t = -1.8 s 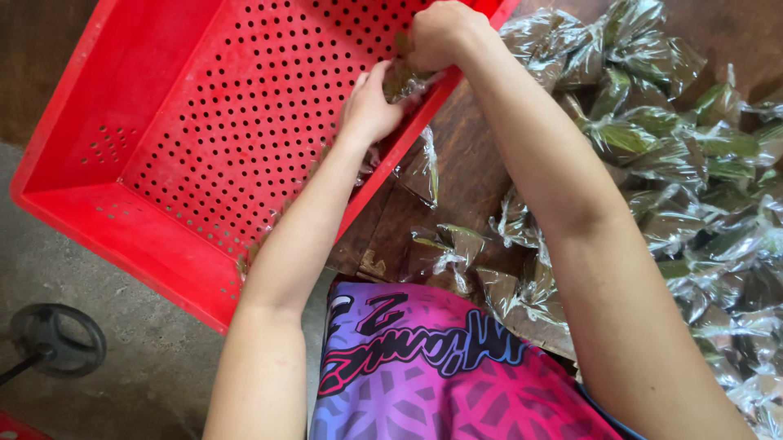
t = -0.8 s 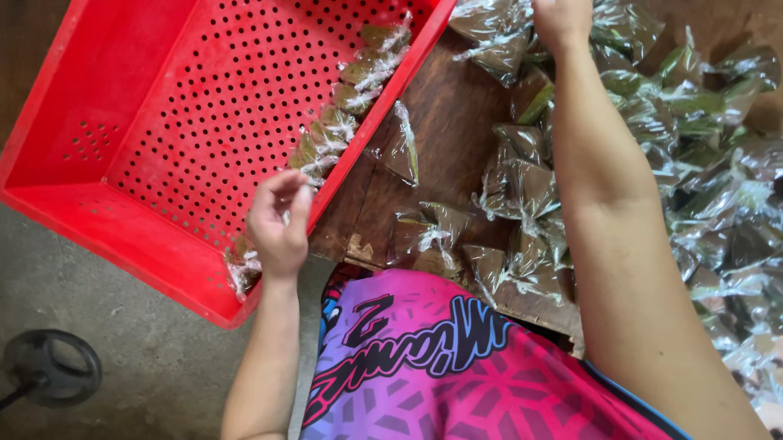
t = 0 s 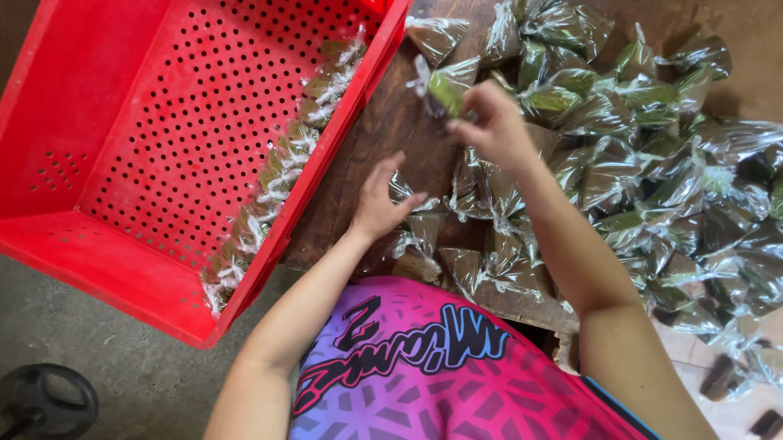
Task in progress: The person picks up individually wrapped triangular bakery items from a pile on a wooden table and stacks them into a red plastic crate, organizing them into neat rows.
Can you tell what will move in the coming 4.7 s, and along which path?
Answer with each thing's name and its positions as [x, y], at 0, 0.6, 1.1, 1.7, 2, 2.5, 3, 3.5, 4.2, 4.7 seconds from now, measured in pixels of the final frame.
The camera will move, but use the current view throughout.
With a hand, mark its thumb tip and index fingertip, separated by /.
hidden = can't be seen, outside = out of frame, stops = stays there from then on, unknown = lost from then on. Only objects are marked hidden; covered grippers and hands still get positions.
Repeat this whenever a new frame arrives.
wrapped triangular cake: [399, 187] [396, 184] [401, 185] [400, 150] [399, 152] [376, 100] [368, 17] [370, 19] [389, 48] [389, 48]
wrapped triangular cake: [447, 90] [405, 190] [409, 195] [408, 166] [410, 157] [385, 97] hidden hidden hidden hidden
wrapped triangular cake: [502, 37] [510, 34] [492, 75] [414, 162] [417, 159] [389, 90] hidden hidden hidden hidden
wrapped triangular cake: [436, 37] [436, 37] [436, 37] [436, 37] [436, 37] [436, 37] [436, 37] [436, 37] [478, 29] [443, 93]
wrapped triangular cake: hidden hidden hidden hidden hidden hidden hidden hidden [498, 43] [557, 143]
left hand: [419, 196]/[399, 162] [393, 193]/[388, 160] [400, 192]/[403, 175] [409, 177]/[409, 140] [412, 178]/[421, 156] [381, 127]/[375, 98] outside [378, 23]/[365, 3] [477, 30]/[487, 9] [453, 105]/[446, 79]
right hand: [449, 128]/[461, 111] [494, 41]/[528, 26] [490, 70]/[508, 51] [411, 155]/[418, 149] [449, 134]/[455, 129] [519, 119]/[529, 112] [517, 115]/[528, 105] [520, 81]/[534, 69] [484, 59]/[500, 26] [604, 136]/[578, 105]

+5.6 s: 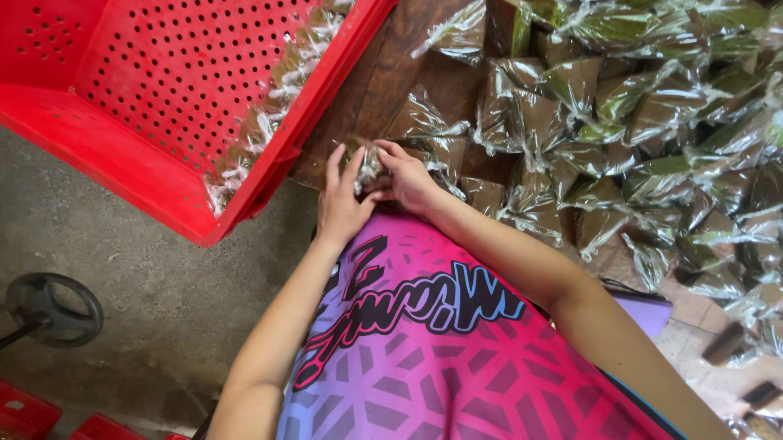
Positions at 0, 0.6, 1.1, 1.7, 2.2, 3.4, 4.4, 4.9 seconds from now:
wrapped triangular cake: [361, 165] [370, 167] [357, 194] [252, 152] [256, 150] [180, 168] stops
wrapped triangular cake: [373, 169] [377, 177] [348, 210] [233, 159] [235, 155] [192, 159] stops
wrapped triangular cake: [504, 104] [499, 101] [483, 89] [230, 148] [231, 148] [204, 147] stops
wrapped triangular cake: hidden [432, 165] [432, 165] hidden hidden [436, 174] [364, 191] [378, 191]
wrapped triangular cake: hidden hidden hidden hidden hidden [561, 92] [411, 118] hidden
left hand: [368, 192]/[353, 150] [363, 190]/[369, 163] [336, 233]/[321, 206] [211, 174]/[188, 144] [240, 182]/[214, 136] [434, 209]/[447, 186] [378, 206]/[372, 174] [386, 208]/[385, 182]
right hand: [383, 149]/[372, 142] [480, 140]/[466, 115] [481, 117]/[475, 77] [224, 156]/[207, 132] [229, 173]/[214, 139] [559, 112]/[572, 84] [422, 152]/[411, 128] [440, 225]/[448, 199]

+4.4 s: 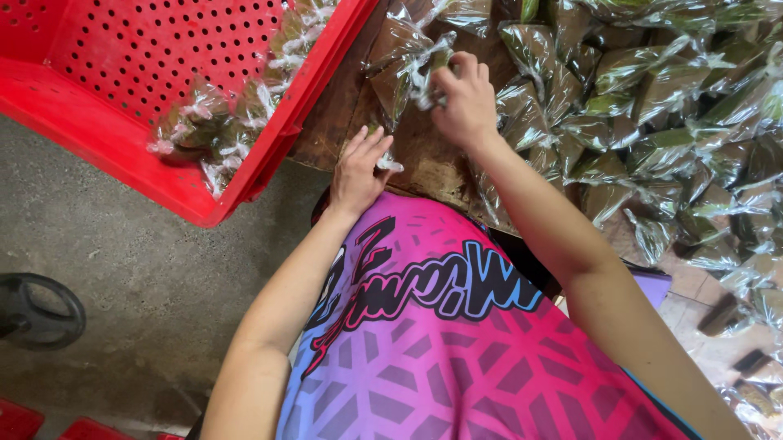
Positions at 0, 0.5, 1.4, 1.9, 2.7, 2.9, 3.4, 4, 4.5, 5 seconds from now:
wrapped triangular cake: [382, 153] [397, 153] [407, 144] [404, 141] [404, 142] [401, 141] [426, 146] [188, 67] [227, 59] [193, 56]
wrapped triangular cake: hidden hidden hidden [594, 93] [422, 158] [422, 156] [440, 145] [195, 56] [231, 53] [200, 47]
wrapped triangular cake: hidden hidden hidden hidden hidden [676, 71] [644, 86] [201, 17] [234, 31] [204, 43]
left hand: [397, 169]/[391, 134] [405, 171]/[405, 143] [418, 161]/[413, 134] [410, 162]/[411, 133] [410, 162]/[429, 151] [410, 164]/[427, 151] [406, 167]/[397, 130] [183, 70]/[141, 46] [205, 75]/[171, 43] [195, 60]/outside
right hand: [444, 110]/[434, 82] [463, 189]/[472, 160] [552, 99]/[565, 76] [576, 108]/[601, 85] [579, 87]/[580, 75] [661, 75]/[708, 50] [635, 90]/[674, 76] [183, 33]/[159, 12] [187, 34]/[156, 16] [158, 62]/[145, 24]

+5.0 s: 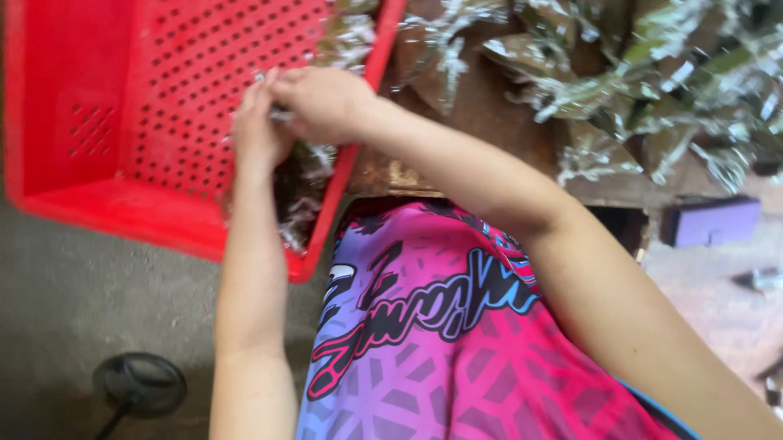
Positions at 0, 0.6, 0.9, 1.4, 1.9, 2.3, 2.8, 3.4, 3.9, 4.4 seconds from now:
wrapped triangular cake: [267, 110] [264, 157] stops
wrapped triangular cake: [274, 100] [276, 134] stops
wrapped triangular cake: [281, 95] [288, 110] stops
wrapped triangular cake: hidden hidden hidden outside outside outside [527, 184] [556, 197] [545, 161] [542, 156]
wrapped triangular cake: hidden hidden hidden hidden hidden hidden [724, 49] [563, 194] [545, 160] [541, 154]
wrapped triangular cake: hidden hidden hidden hidden hidden hidden hidden hidden [668, 69] [628, 128]
left hand: [296, 114]/[268, 65] [405, 141]/[386, 118] [479, 100]/[444, 75] outside outside outside [535, 193]/[509, 182] [554, 200]/[562, 166] [531, 173]/[543, 147] [525, 174]/[533, 145]
right hand: [295, 126]/[278, 93] [706, 82]/[731, 57] outside outside outside outside [721, 72]/[735, 31] [578, 182]/[572, 163] [644, 95]/[678, 58] [626, 132]/[644, 99]

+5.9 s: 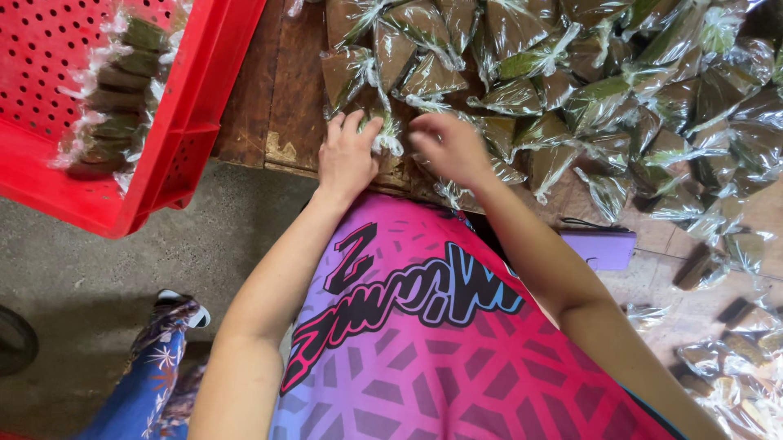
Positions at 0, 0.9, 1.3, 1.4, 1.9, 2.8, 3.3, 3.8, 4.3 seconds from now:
wrapped triangular cake: [373, 132] outside outside outside [147, 9] stops
wrapped triangular cake: [382, 134] outside hidden hidden hidden hidden hidden hidden hidden
wrapped triangular cake: [389, 134] outside hidden hidden hidden hidden hidden hidden hidden
wrapped triangular cake: hidden [310, 56] [310, 56] [310, 56] [310, 56] [357, 99] stops
wrapped triangular cake: hidden hidden hidden hidden hidden [421, 57] [391, 161] [376, 151] [399, 152]
wrapped triangular cake: hidden hidden hidden hidden hidden hidden [584, 26] [599, 125] [411, 152]
left hand: [370, 156]/[379, 120] outside outside outside outside [378, 151]/[365, 109] [400, 177]/[396, 141] [381, 160]/[376, 138] [398, 168]/[402, 131]
right hand: [424, 136]/[424, 120] outside outside outside outside [419, 92]/[420, 73] [561, 39]/[591, 16] [583, 122]/[619, 136] [416, 166]/[423, 138]

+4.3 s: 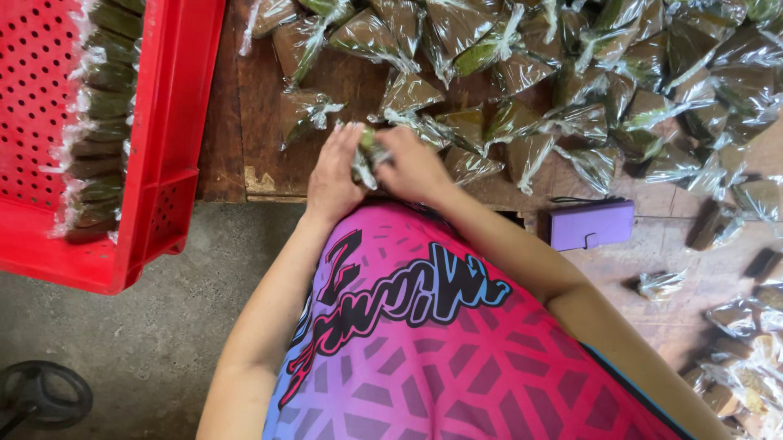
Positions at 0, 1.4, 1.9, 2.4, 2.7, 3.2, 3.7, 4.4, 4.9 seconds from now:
wrapped triangular cake: [362, 156] [372, 153] [371, 153] [363, 155] [350, 140] [344, 135] [347, 130] [345, 132] [311, 135]
wrapped triangular cake: [374, 154] [376, 156] [376, 155] [368, 157] [356, 143] [353, 134] [356, 130] [352, 131] [317, 133]
wrapped triangular cake: hidden hidden hidden hidden [390, 88] [361, 130] [363, 126] [361, 130] [322, 128]
wrapped triangular cake: hidden hidden hidden hidden hidden hidden hidden [473, 45] [399, 49]
left hand: [365, 171]/[360, 136] [360, 164]/[372, 129] [362, 164]/[374, 131] [353, 156]/[361, 129] [344, 155]/[348, 111] [350, 157]/[352, 117] [349, 162]/[349, 117] [348, 155]/[347, 123] [317, 154]/[302, 117]
right hand: [382, 166]/[383, 137] [639, 12]/[670, 2] [583, 10]/[586, 20] outside [400, 113]/[402, 85] [425, 12]/outside [450, 99]/[464, 94] [485, 42]/[482, 21] outside/[382, 18]

